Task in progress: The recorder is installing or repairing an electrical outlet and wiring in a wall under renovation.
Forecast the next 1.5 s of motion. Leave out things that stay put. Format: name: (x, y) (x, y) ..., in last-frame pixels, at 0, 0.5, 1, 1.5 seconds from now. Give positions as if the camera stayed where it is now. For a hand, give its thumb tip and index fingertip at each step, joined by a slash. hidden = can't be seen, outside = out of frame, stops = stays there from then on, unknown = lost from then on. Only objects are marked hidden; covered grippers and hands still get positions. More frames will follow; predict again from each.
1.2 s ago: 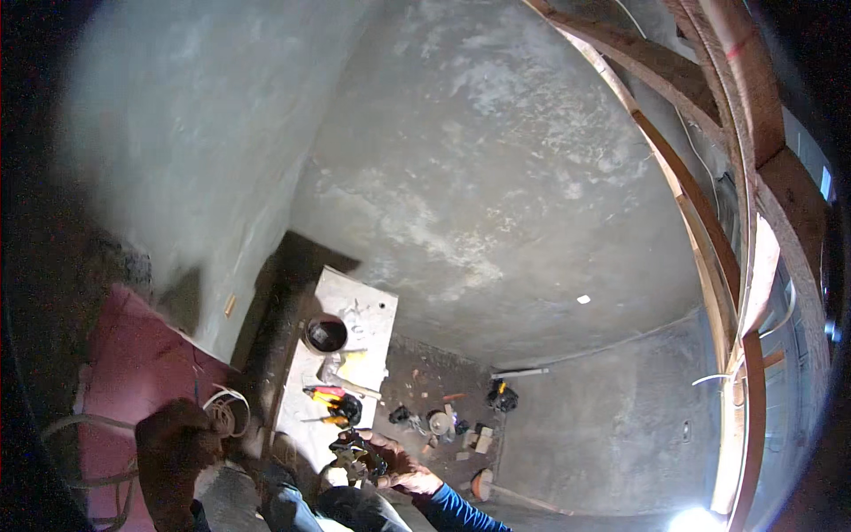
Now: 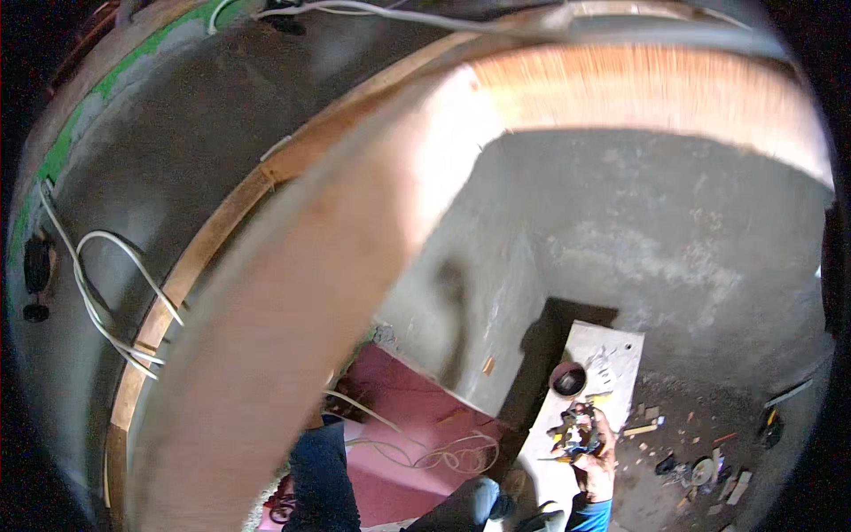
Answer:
black and metal electrical outlet: (577, 431) (563, 433) (539, 452) (533, 434)
left hand: (278, 310)/(283, 294) (417, 366)/(421, 352) (436, 422)/(443, 408) (438, 426)/(443, 409)
right hand: (572, 460)/(587, 408) (558, 483)/(575, 400) (544, 504)/(531, 404) (503, 473)/(527, 399)

